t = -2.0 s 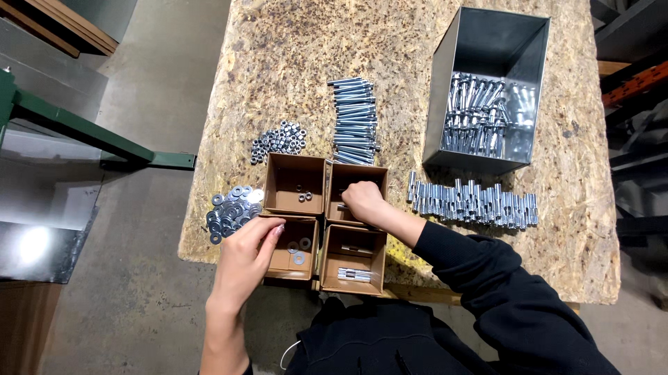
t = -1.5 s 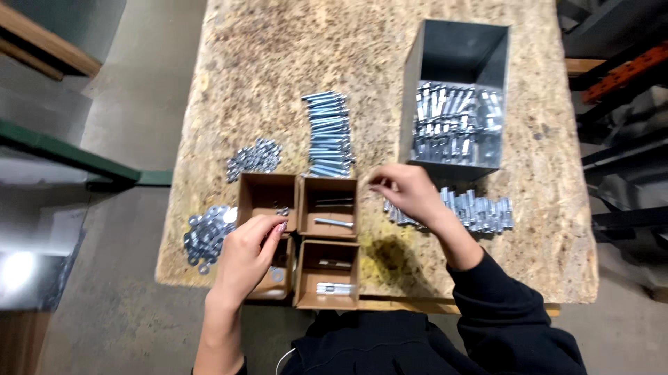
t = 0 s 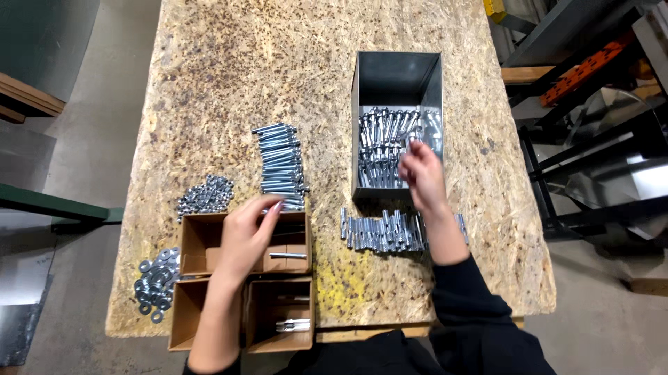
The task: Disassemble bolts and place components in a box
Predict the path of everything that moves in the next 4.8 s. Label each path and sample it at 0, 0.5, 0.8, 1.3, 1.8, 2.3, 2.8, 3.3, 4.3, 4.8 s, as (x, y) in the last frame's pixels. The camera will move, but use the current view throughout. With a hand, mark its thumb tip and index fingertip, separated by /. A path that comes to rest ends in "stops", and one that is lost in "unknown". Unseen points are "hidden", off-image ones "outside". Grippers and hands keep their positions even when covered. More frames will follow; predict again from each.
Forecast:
steel bolt: (411, 149) (324, 238) (285, 256) (250, 281) (232, 292) (228, 291) (224, 275) (232, 263) (269, 254) (230, 283)
steel hex nut: hidden (316, 232) (287, 248) (241, 273) (223, 286) (219, 286) (215, 271) (222, 258) hidden hidden
flat steel washer: hidden (318, 234) (289, 251) (245, 277) (225, 288) (221, 287) (219, 273) (226, 260) (263, 249) (223, 283)
steel anchor sleeve: hidden (327, 240) (299, 257) (255, 282) (236, 293) (232, 292) (228, 276) (236, 264) (272, 255) (236, 283)
left hand: (280, 206)/(287, 200) (312, 238)/(316, 227) (276, 245)/(271, 251) (233, 274)/(240, 272) (219, 287)/(223, 282) (212, 278)/(212, 277) (217, 253)/(207, 282) (217, 250)/(218, 256) (225, 235)/(237, 229) (214, 291)/(220, 277)
right hand: (404, 155)/(407, 143) (329, 238)/(322, 223) (287, 261)/(278, 250) (257, 279)/(249, 263) (231, 291)/(223, 280) (228, 289)/(221, 279) (227, 284)/(218, 272) (234, 269)/(226, 257) (272, 259)/(267, 246) (235, 285)/(231, 273)

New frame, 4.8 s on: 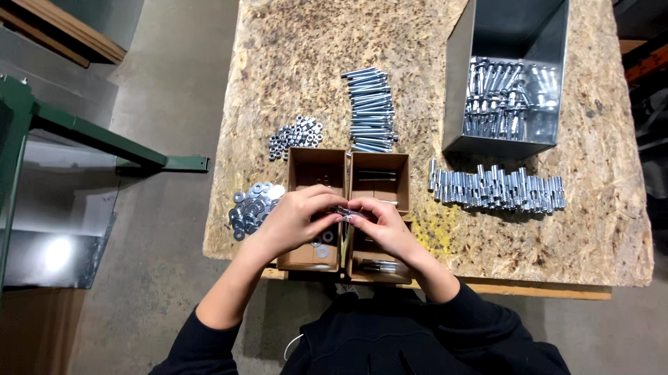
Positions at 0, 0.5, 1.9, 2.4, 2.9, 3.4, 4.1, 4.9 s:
steel bolt: (350, 214) (372, 214) (451, 225) (395, 195) (366, 191) (368, 192) (378, 191) (378, 191)
flat steel washer: (342, 213) (324, 236) hidden hidden hidden hidden hidden hidden
steel anchor sleeve: (353, 215) (373, 217) (391, 245) (385, 259) (385, 259) (385, 259) hidden hidden
left hand: (342, 217)/(347, 204) (313, 248)/(319, 241) (377, 254)/(376, 254) (368, 237)/(383, 235) (291, 227)/(297, 220) (306, 215)/(310, 210) (413, 169)/(417, 165) (399, 165)/(403, 162)
right hand: (348, 217)/(343, 206) (374, 222)/(369, 206) (460, 234)/(454, 223) (403, 204)/(399, 193) (382, 184)/(379, 188) (382, 185)/(385, 187) (517, 77)/(518, 71) (521, 77)/(525, 64)

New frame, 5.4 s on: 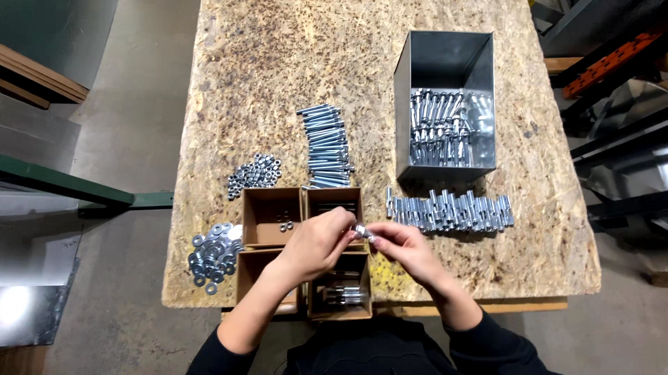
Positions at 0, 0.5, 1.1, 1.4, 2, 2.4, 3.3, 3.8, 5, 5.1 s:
steel bolt: (365, 233) (321, 257) (300, 265) (291, 261) (303, 235) (318, 230) (312, 250) (330, 256) (401, 264) (393, 261)
steel hex nut: (357, 228) (312, 253) (292, 260) (283, 257) (269, 204) hidden hidden hidden hidden hidden
flat steel washer: (360, 230) (316, 254) (295, 262) (288, 259) (293, 231) (310, 226) (278, 254) hidden hidden hidden
steel anchor sleeve: (368, 235) (324, 259) (302, 267) (294, 264) (305, 236) (320, 232) (314, 251) (332, 259) (355, 276) (356, 276)
left hand: (354, 234)/(356, 225) (296, 240)/(297, 280) (283, 256)/(286, 253) (281, 247)/(278, 250) (271, 210)/(265, 226) (282, 223)/(279, 220) (278, 266)/(287, 247) (279, 277)/(283, 275) (345, 282)/(345, 283) (342, 285)/(342, 285)
right hand: (371, 239)/(361, 225) (326, 264)/(316, 253) (301, 266)/(290, 256) (293, 264)/(282, 253) (297, 243)/(294, 229) (316, 240)/(316, 223) (311, 258)/(309, 241) (336, 266)/(328, 247) (410, 273)/(399, 263) (401, 270)/(390, 256)

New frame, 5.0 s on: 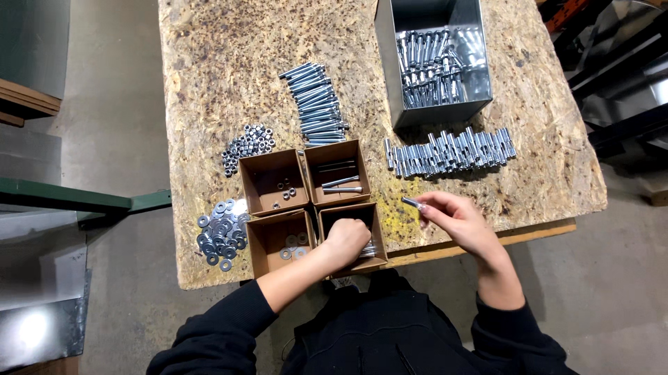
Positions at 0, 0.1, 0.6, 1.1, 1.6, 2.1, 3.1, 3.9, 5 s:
steel bolt: (412, 202) (404, 200) (325, 180) (329, 181) (345, 175) (345, 175) hidden hidden hidden
steel anchor sleeve: (366, 231) (367, 231) (356, 240) (356, 240) (356, 240) hidden hidden hidden hidden
steel bolt: hidden hidden hidden hidden hidden (411, 47) (423, 114) (298, 179) (296, 175)
steel hex nut: hidden hidden hidden hidden hidden hidden (418, 120) (286, 179) (256, 165)
flat steel washer: hidden hidden hidden hidden hidden hidden (420, 117) (290, 179) (289, 175)
steel anchor sleeve: hidden hidden hidden hidden hidden hidden (425, 112) (302, 181) (300, 176)
left hand: (357, 240)/(357, 241) (355, 242)/(355, 243) (308, 247)/(314, 231) (296, 243)/(300, 229) (329, 183)/(332, 179) (341, 149)/(343, 144) (341, 147)/(347, 130) (271, 173)/(278, 186) (261, 166)/(259, 187)
right hand: (422, 210)/(410, 202) (413, 208)/(399, 196) (336, 171)/(332, 172) (344, 174)/(338, 174) (448, 63)/(442, 62) (404, 57)/(407, 50) (430, 112)/(422, 97) (306, 183)/(293, 180) (301, 181)/(290, 173)

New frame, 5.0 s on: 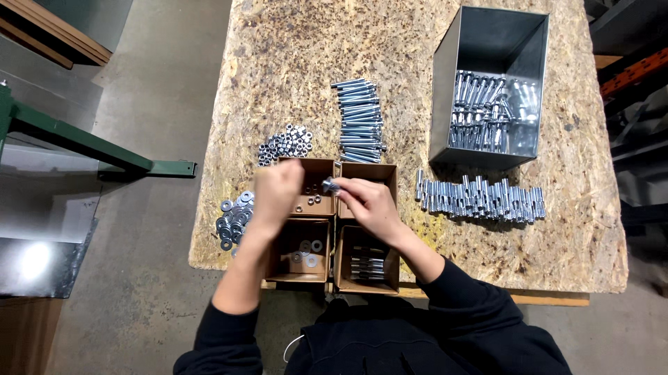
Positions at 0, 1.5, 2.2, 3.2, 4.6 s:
steel bolt: (335, 186) (375, 212) (379, 229) (387, 199) (410, 185)
flat steel washer: (329, 184) (316, 241) hidden hidden hidden
steel anchor sleeve: (338, 189) (376, 215) (372, 229) (372, 249) (412, 246)
left hand: (304, 169)/(296, 189) (306, 254)/(313, 244) (366, 243)/(365, 236) (364, 254)/(363, 255) (393, 189)/(398, 185)
right hand: (338, 193)/(330, 183) (380, 216)/(367, 209) (371, 245)/(366, 231) (381, 203)/(378, 196) (472, 103)/(475, 95)

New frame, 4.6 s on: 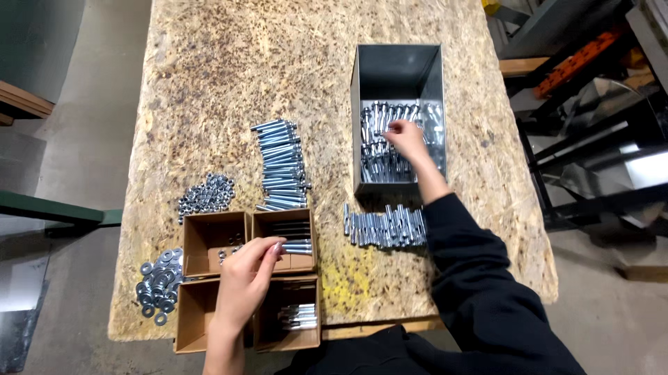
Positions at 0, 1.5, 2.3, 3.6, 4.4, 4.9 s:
steel bolt with sleeve and washer: (385, 133) (253, 283) (220, 285) (231, 251) (257, 239) (256, 251)
steel hex nut: hidden (243, 279) (208, 282) (221, 249) (222, 239) hidden
left hand: (276, 250)/(285, 243) (235, 289)/(243, 276) (192, 286)/(201, 281) (220, 233)/(218, 259) (221, 236)/(217, 235) (218, 238)/(223, 227)
right hand: (384, 133)/(387, 125) (267, 277)/(254, 265) (229, 282)/(212, 276) (231, 258)/(217, 248) (264, 247)/(254, 235) (264, 255)/(252, 245)

